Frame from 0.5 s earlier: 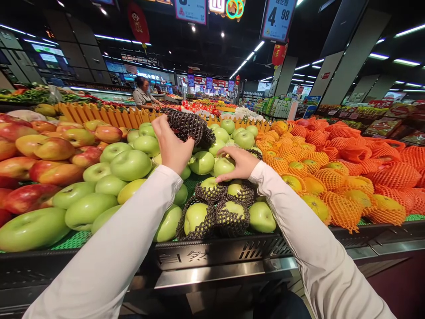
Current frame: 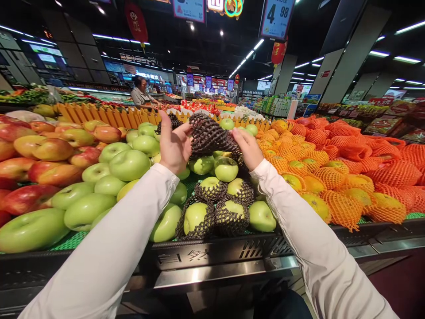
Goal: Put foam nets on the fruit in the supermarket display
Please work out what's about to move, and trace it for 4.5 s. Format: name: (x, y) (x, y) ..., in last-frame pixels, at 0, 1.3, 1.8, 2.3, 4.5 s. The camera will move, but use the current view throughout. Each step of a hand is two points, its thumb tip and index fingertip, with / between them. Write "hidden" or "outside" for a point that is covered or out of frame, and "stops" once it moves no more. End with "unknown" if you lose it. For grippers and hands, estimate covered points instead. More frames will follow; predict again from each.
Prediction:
black foam net: (211, 136) (228, 154) (228, 164) (223, 166) (222, 149)
green apple: (226, 169) (226, 169) (226, 169) (223, 169) (223, 151)
left hand: (161, 107)/(203, 123) (226, 158)/(220, 157) (219, 157)/(215, 161) (219, 153)/(217, 164) (214, 131)/(206, 137)
right hand: (230, 130)/(224, 139) (242, 122)/(240, 130) (230, 161)/(239, 161) unknown

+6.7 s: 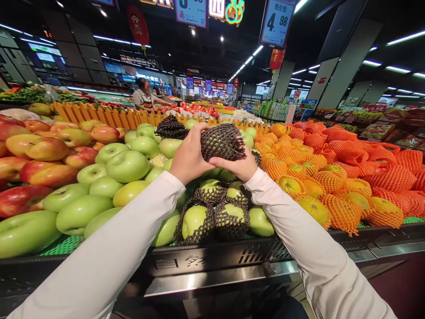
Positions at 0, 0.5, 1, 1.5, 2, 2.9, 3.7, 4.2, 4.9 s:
black foam net: (222, 143) (226, 145) (247, 129) (275, 135) (253, 132) (224, 135) stops
green apple: (222, 144) (227, 146) (247, 129) (277, 136) (253, 132) (225, 135) stops
green apple: (205, 166) (205, 166) (205, 165) (210, 149) (226, 182) (225, 190) (223, 194) (227, 155) (217, 152)
black foam net: hidden hidden (203, 146) (201, 134) (219, 169) (220, 171) (198, 144) (200, 144) (201, 149)
left hand: (220, 162)/(211, 131) (219, 161)/(218, 129) (200, 176)/(210, 153) (215, 163)/(208, 137) (229, 197)/(233, 170) (219, 211)/(233, 174) (202, 144)/(198, 146) (209, 148)/(209, 144) (225, 161)/(213, 146)
right hand: (208, 160)/(216, 138) (215, 148)/(219, 137) (256, 120)/(247, 122) (266, 136)/(283, 127) (247, 141)/(262, 121) (224, 143)/(224, 114) (230, 215)/(214, 183) (227, 137)/(222, 149) (231, 131)/(225, 139)

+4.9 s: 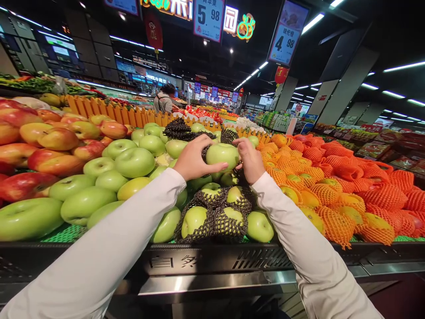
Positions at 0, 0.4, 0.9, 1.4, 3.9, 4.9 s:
green apple: (222, 157) (225, 172) (222, 171) (223, 174) (227, 178) (225, 174)
black foam net: (207, 152) (215, 166) (212, 167) (202, 140) (229, 168) (226, 171)
left hand: (228, 166)/(218, 150) (229, 187)/(226, 163) (221, 187)/(219, 165) (205, 153)/(200, 129) (225, 162)/(215, 168) (224, 162)/(217, 169)
right hand: (238, 139)/(229, 144) (243, 138)/(238, 144) (211, 178)/(219, 161) (216, 179)/(221, 164) unknown

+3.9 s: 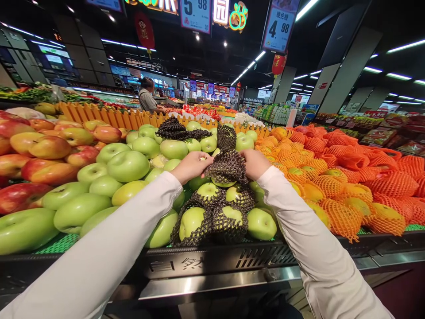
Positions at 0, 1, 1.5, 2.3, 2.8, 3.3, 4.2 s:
green apple: (224, 175) (222, 172) (221, 164) (220, 156) (217, 151) (224, 148) (218, 149)
black foam net: (226, 166) (223, 169) (222, 164) (220, 155) (216, 150) (224, 149) (218, 149)
left hand: (221, 159)/(212, 167) (220, 160)/(214, 167) (208, 146)/(209, 156) (213, 144)/(206, 147) (197, 140)/(194, 143) (208, 156)/(210, 131) (213, 164)/(214, 132)

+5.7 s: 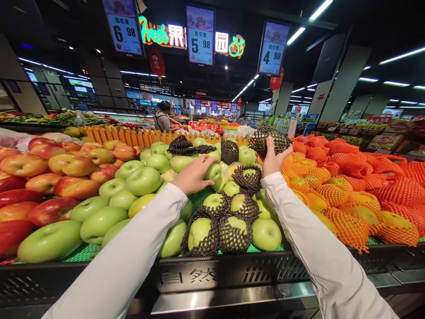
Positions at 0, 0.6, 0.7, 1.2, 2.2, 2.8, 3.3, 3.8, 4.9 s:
green apple: (269, 144) (271, 141) (269, 141) (214, 158) (202, 156) (226, 162) (232, 158) (235, 158) (227, 156)
black foam net: (269, 144) (271, 141) (269, 141) (213, 157) (202, 156) (222, 162) (227, 158) (230, 157) (221, 156)
green apple: (213, 172) (225, 187) (226, 187) (223, 188) (227, 188) stops
left hand: (215, 184)/(219, 165) (231, 185)/(227, 181) (232, 185)/(229, 181) (226, 168)/(221, 147) (198, 142)/(204, 147) (208, 154)/(210, 166) (194, 190)/(194, 178) (190, 195)/(192, 174) (205, 193)/(210, 177)
right hand: (270, 137)/(288, 138) (268, 137)/(292, 137) (266, 138)/(292, 134) (213, 181)/(217, 146) (215, 196)/(221, 181) (219, 178)/(231, 146) (217, 170)/(240, 142) (223, 168)/(241, 145) (215, 165)/(231, 146)

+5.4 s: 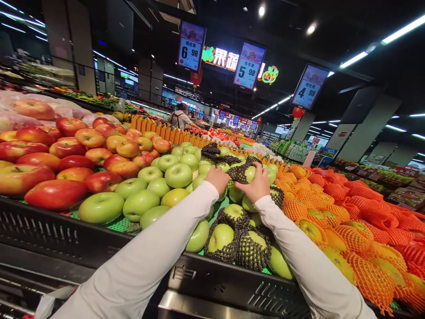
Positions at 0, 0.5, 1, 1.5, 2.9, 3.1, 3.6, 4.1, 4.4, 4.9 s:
green apple: (247, 174) (246, 175) (236, 181) (236, 183) (228, 194) stops
black foam net: (242, 172) (241, 173) (233, 182) (234, 184) (228, 197) stops
green apple: (222, 191) (219, 189) (216, 187) (216, 187) hidden hidden (231, 174) stops
black foam net: (211, 151) (211, 151) (211, 151) (211, 151) (211, 151) (211, 151) (211, 151) (217, 157) (218, 132) (231, 155)
left hand: (222, 189)/(225, 184) (221, 198)/(223, 185) (218, 196)/(219, 177) (220, 192)/(219, 175) (232, 175)/(229, 166) (234, 172)/(227, 164) (235, 170)/(223, 168) (212, 165)/(208, 161) (215, 146)/(211, 142) (231, 162)/(231, 153)
right hand: (237, 183)/(251, 165) (237, 184)/(250, 166) (229, 194)/(237, 171) (228, 193)/(237, 173) (267, 170)/(266, 176) (274, 169)/(271, 174) (272, 171)/(269, 175) (272, 171)/(269, 175) (271, 170)/(269, 174) (239, 217)/(248, 195)

